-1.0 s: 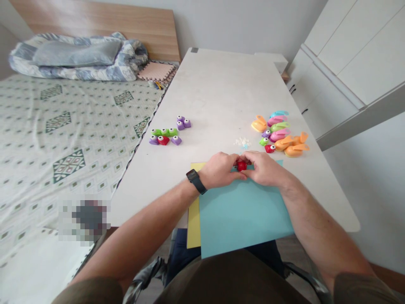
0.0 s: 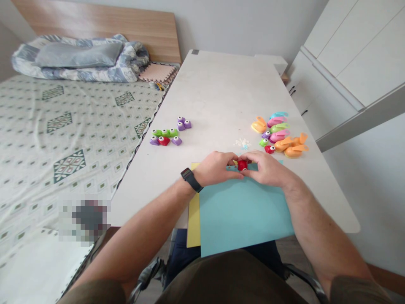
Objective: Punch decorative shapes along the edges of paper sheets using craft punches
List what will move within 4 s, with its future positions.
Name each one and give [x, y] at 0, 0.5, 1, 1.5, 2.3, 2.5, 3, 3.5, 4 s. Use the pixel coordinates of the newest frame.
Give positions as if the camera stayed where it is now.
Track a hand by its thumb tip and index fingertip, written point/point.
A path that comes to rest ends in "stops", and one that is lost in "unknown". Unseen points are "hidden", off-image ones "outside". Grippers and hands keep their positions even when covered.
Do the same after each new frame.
left hand: [243, 178]/[241, 163] [237, 171]/[241, 161] stops

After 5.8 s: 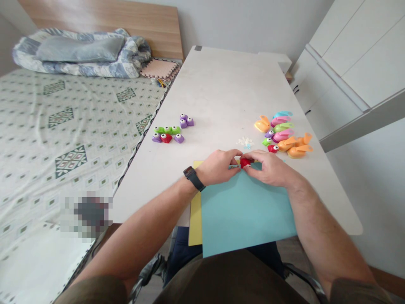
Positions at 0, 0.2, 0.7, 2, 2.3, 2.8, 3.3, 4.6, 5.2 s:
red craft punch: [246, 162] [246, 163] [250, 160] [256, 150] [259, 150] [264, 150] [263, 151] [265, 148] [262, 149]
left hand: [238, 169]/[244, 157] [239, 169]/[244, 158] [237, 169]/[243, 157] [246, 161]/[246, 168] [249, 168]/[247, 172] [254, 173]/[251, 174] [250, 171]/[244, 177] [244, 148]/[243, 149] [247, 165]/[239, 168]
right hand: [248, 169]/[243, 166] [248, 170]/[242, 165] [251, 167]/[244, 159] [250, 152]/[249, 148] stops

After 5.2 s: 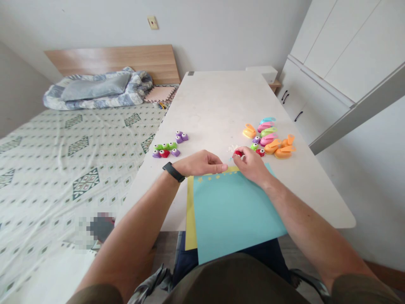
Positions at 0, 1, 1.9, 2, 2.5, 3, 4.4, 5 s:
red craft punch: [239, 155] [260, 137] [243, 139] stops
purple craft punch: [175, 152] [175, 152] [175, 152] [175, 152] [175, 152] [177, 152] [234, 161] [234, 164]
light blue paper sheet: [237, 212] [238, 211] [237, 210] [237, 210] [225, 220] [225, 220] [230, 205] [230, 206]
left hand: [227, 169]/[224, 173] [215, 176]/[216, 177] [213, 177]/[215, 177] [213, 177]/[215, 177] [213, 177]/[216, 172] [214, 175]/[218, 169] [211, 172]/[214, 174] [212, 172]/[214, 173]
right hand: [235, 156]/[235, 154] [258, 140]/[256, 130] [243, 139]/[242, 139] [235, 139]/[235, 134] [168, 156]/[174, 148] [168, 152]/[173, 150] [232, 167]/[226, 158] [231, 169]/[227, 162]

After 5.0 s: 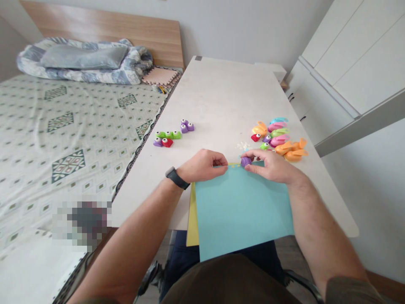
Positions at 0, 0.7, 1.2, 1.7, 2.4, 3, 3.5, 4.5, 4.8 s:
left hand: [225, 169]/[226, 170] [226, 167]/[227, 169] [224, 166]/[225, 168] [224, 166]/[225, 168] [232, 171]/[231, 167] [233, 165]/[233, 167] [232, 165]/[232, 167] [247, 177]/[239, 165] [246, 178]/[239, 166]
right hand: [246, 168]/[241, 160] [246, 170]/[240, 161] [244, 171]/[239, 162] [241, 170]/[238, 164] [241, 170]/[238, 166] stops

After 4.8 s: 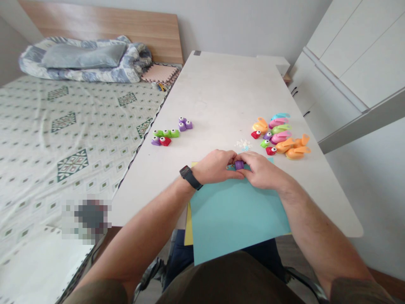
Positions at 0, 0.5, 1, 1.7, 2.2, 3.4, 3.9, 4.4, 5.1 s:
left hand: [244, 177]/[238, 165] [243, 176]/[236, 166] [244, 176]/[240, 163] [232, 169]/[235, 162] stops

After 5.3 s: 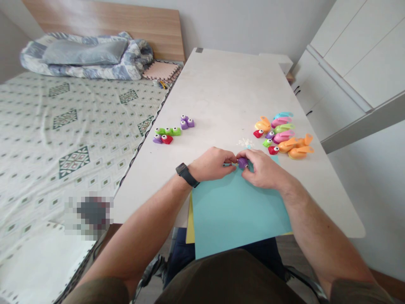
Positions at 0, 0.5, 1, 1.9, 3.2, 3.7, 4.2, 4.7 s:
purple craft punch: [243, 163] [243, 163] [245, 160] [246, 160] [257, 141] [256, 141] [252, 143] [273, 132]
left hand: [233, 167]/[236, 165] [233, 167]/[238, 166] [234, 167]/[236, 166] [230, 164]/[233, 166] [228, 166]/[228, 169] stops
right hand: [245, 171]/[236, 161] [247, 171]/[236, 161] [249, 169]/[240, 160] [249, 168]/[241, 160] [256, 145]/[255, 137] [260, 138]/[254, 142] [254, 142]/[251, 143] [273, 132]/[274, 125]

